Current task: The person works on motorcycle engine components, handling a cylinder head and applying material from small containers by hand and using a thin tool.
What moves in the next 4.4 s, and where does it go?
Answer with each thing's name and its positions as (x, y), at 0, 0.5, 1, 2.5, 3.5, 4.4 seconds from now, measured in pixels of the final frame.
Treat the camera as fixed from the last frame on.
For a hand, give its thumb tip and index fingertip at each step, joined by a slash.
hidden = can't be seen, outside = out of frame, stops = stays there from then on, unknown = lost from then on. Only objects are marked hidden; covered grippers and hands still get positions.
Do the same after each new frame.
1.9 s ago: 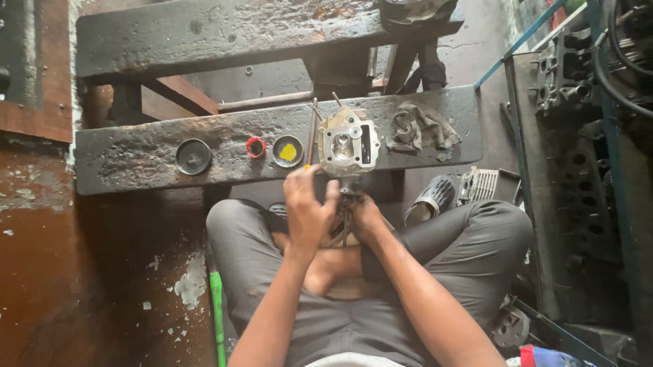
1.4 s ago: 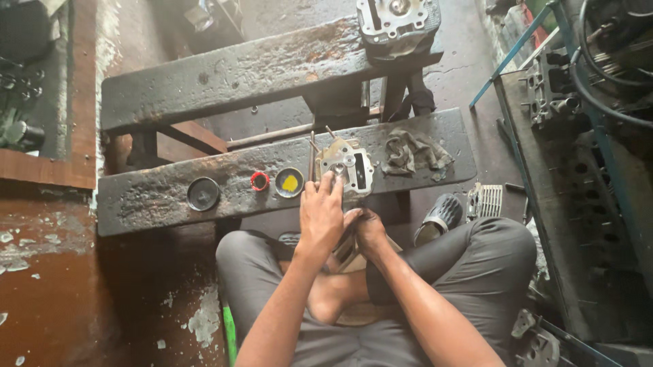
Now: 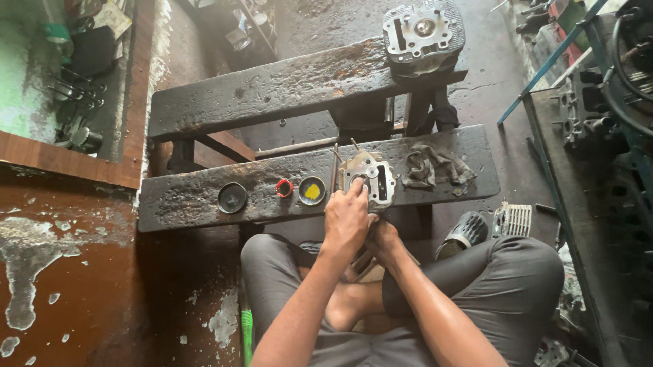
left hand: (376, 221)/(363, 189) (375, 218)/(364, 191) (368, 227)/(373, 228) (369, 237)/(380, 239) (315, 209)/(304, 197) (322, 217)/(320, 205)
right hand: (370, 221)/(365, 221) (371, 233)/(363, 233) (370, 237)/(363, 237) (387, 208)/(383, 209) (393, 227)/(394, 221) (376, 236)/(376, 224)

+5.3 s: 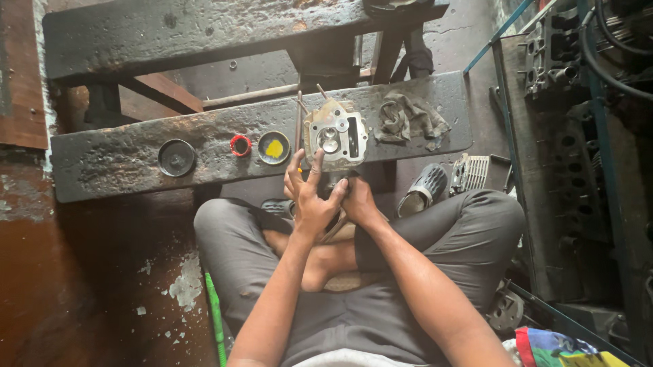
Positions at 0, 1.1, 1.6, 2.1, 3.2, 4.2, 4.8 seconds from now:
left hand: (347, 185)/(321, 150) (346, 185)/(321, 152) (344, 186)/(325, 152) (359, 169)/(331, 148) (306, 192)/(286, 186) (326, 191)/(325, 177) (328, 195)/(324, 183)
right hand: (338, 185)/(340, 185) (341, 185)/(338, 185) (337, 188)/(338, 186) (342, 187)/(335, 183) (338, 194)/(340, 186) (349, 194)/(355, 176) (348, 187)/(356, 175)

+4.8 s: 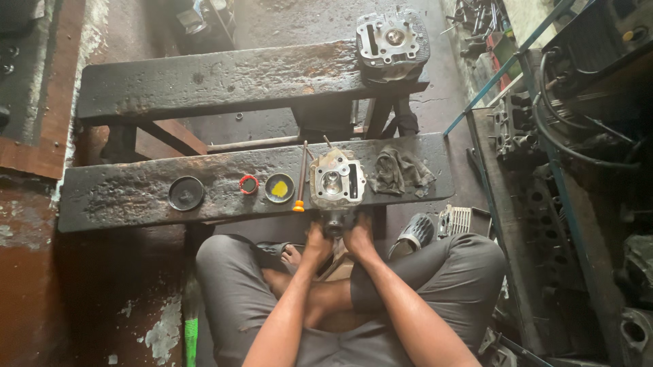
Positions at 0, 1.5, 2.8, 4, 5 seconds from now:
small round metal engine valve: (332, 182) (327, 195) (336, 192) (334, 190) (342, 198)
left hand: (329, 231)/(327, 220) (327, 229)/(340, 239) (330, 236)/(341, 247) stops

